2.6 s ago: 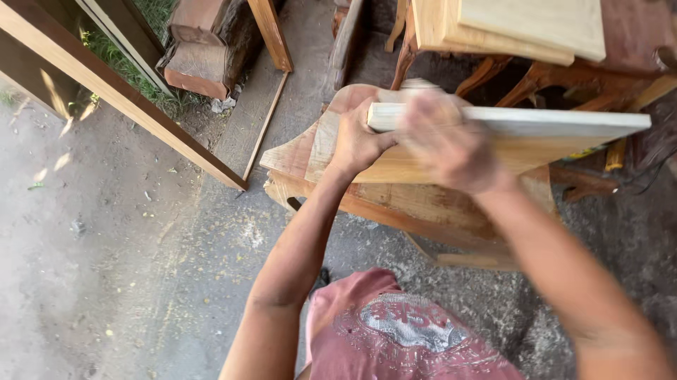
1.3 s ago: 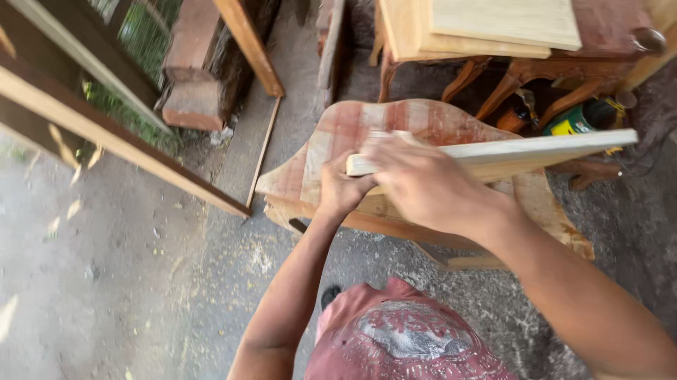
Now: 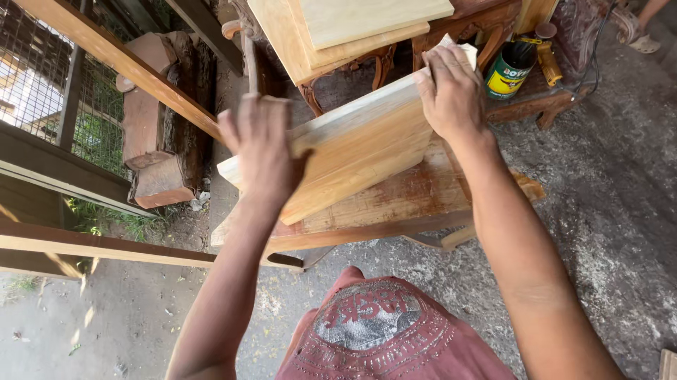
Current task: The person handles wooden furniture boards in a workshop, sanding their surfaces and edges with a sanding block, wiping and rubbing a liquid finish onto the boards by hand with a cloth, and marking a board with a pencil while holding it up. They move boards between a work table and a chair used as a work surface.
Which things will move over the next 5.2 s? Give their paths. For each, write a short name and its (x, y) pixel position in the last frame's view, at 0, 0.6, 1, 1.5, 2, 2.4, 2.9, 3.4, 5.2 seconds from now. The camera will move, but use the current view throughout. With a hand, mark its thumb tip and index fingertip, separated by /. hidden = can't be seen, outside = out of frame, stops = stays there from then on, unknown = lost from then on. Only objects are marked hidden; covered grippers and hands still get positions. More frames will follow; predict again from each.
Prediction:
orange-toned wooden board with white strip: (354, 153) (338, 152) (347, 150) (352, 148) (395, 171) (397, 181) (399, 178) (399, 178) (401, 184)
folded piece of sandpaper: (453, 51) (367, 85) (417, 59) (435, 155) (533, 255) (528, 273) (462, 210) (456, 205) (438, 151)
left hand: (314, 149)/(278, 108) (350, 132)/(321, 112) (352, 132)/(319, 113) (351, 134)/(309, 121) (403, 116)/(372, 107) (387, 134)/(375, 117) (280, 254)/(308, 247) (293, 238)/(312, 216) (335, 200)/(319, 183)
right hand: (420, 76)/(428, 59) (390, 96)/(385, 67) (416, 70)/(415, 50) (445, 134)/(436, 141) (543, 250)/(534, 242) (531, 278)/(520, 268) (445, 223)/(440, 203) (432, 228)/(433, 197) (408, 157)/(405, 144)

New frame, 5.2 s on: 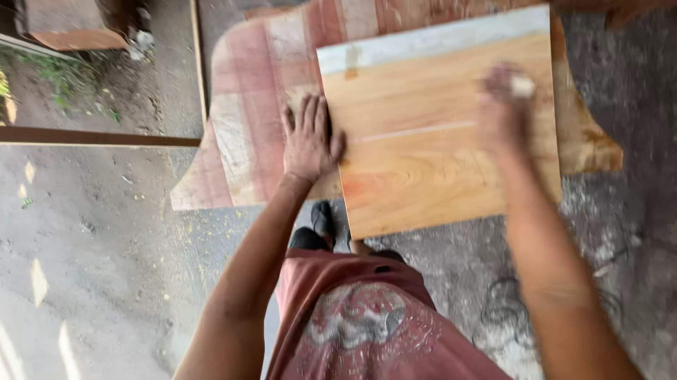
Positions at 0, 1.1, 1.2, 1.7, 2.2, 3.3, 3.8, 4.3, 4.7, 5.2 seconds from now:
folded piece of sandpaper: (515, 84) (357, 63) (484, 39) (547, 22) (441, 35) (470, 50) (541, 16) (490, 26) (330, 55) (353, 50)
left hand: (341, 125)/(321, 90) (346, 134)/(317, 98) (347, 135)/(317, 100) (345, 134)/(315, 96) (349, 133)/(316, 94) (351, 133)/(317, 93) (351, 131)/(318, 93) (354, 130)/(320, 91) (358, 136)/(320, 91) (363, 137)/(324, 94)
right hand: (464, 80)/(467, 53) (379, 69)/(370, 36) (448, 47)/(449, 12) (490, 30)/outside (446, 40)/(461, 10) (464, 45)/(468, 16) (495, 20)/outside (525, 5)/outside (368, 60)/(347, 29) (353, 54)/(335, 24)

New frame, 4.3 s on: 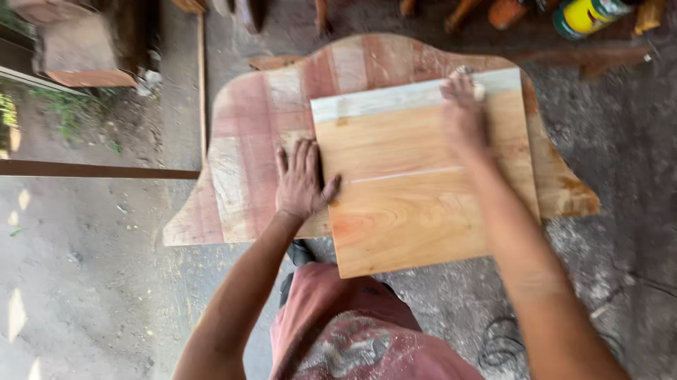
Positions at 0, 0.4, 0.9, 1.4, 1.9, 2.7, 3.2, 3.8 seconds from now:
folded piece of sandpaper: (468, 84) (322, 105) (344, 102) (389, 95) (487, 93) (379, 201) (392, 212) (424, 172)
left hand: (342, 173)/(312, 137) (346, 179)/(312, 136) (351, 180)/(316, 139) (351, 180)/(317, 141) (346, 178)/(315, 140) (337, 148)/(311, 109) (352, 143)/(330, 106) (339, 107)/(327, 77)
right hand: (496, 69)/(515, 48) (356, 112)/(337, 85) (342, 106)/(326, 81) (377, 104)/(366, 75) (443, 102)/(449, 65) (348, 210)/(363, 185) (349, 233)/(367, 200) (381, 173)/(403, 147)

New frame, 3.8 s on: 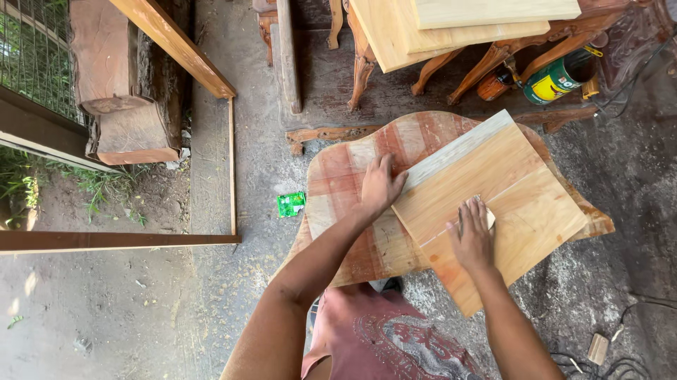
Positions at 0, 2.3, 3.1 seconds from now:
orange-toned wooden board with white strip: (489, 209) (471, 239) (471, 239)
folded piece of sandpaper: (481, 214) (475, 227) (475, 227)
pale wooden board: (497, 11) (446, 130) (581, 247)
left hand: (408, 168)/(394, 147) outside/(305, 30) (402, 160)/(446, 178)
right hand: (448, 218)/(462, 196) (573, 170)/(602, 129) (674, 283)/outside

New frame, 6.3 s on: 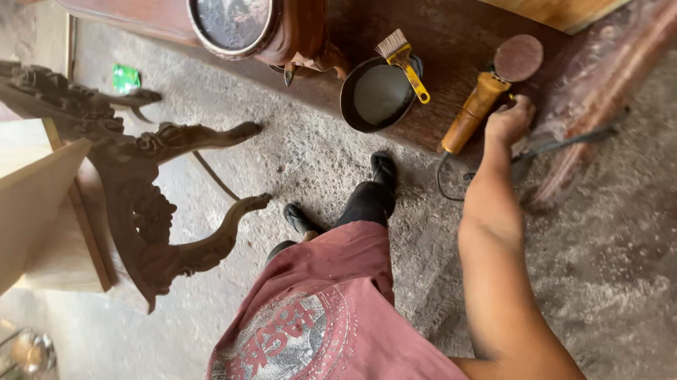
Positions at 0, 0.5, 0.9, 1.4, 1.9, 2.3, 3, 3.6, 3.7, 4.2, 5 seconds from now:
black and yellow pencil: (512, 98) (500, 115) (335, 133) (117, 252) (43, 284) outside outside outside outside outside outside
right hand: (511, 94)/(524, 80) (497, 116)/(502, 114) (331, 155)/(331, 140) (111, 257)/(117, 242) (38, 280)/(42, 275) outside outside outside outside outside outside

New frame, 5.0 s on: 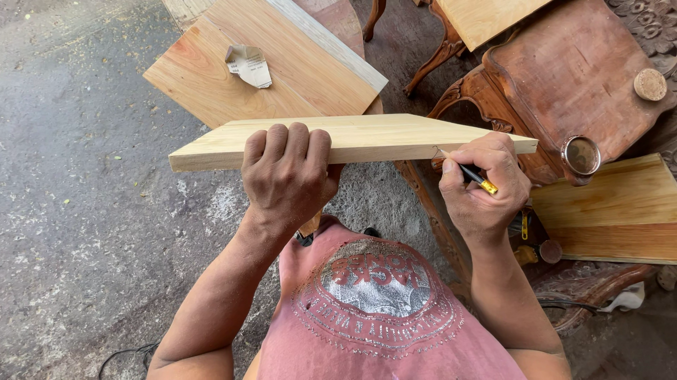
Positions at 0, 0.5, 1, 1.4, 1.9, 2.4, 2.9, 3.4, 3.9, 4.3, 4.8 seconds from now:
pale wooden board: (354, 138) (356, 139) (354, 140) (355, 139) (330, 129) (364, 139) (348, 87) (370, 115) (360, 123) stops
black and yellow pencil: (469, 172) (468, 180) (467, 180) (506, 177) (590, 199) (585, 65) outside (458, 161) (403, 154) (405, 149) (435, 145)
left hand: (327, 148)/(312, 158) (332, 148)/(313, 155) (333, 146)/(311, 155) (343, 144)/(311, 156) (304, 128)/(258, 128) (209, 141)/(204, 128) (230, 130)/(198, 115) (268, 155)/(225, 136) (281, 162)/(234, 152) stops
right hand: (448, 158)/(459, 158) (446, 166)/(457, 166) (446, 165)/(456, 167) (487, 160)/(499, 162) (587, 185)/(585, 183) (623, 77)/(592, 53) outside (438, 139)/(452, 142) (371, 140)/(385, 138) (373, 136)/(382, 137) (407, 130)/(419, 132)

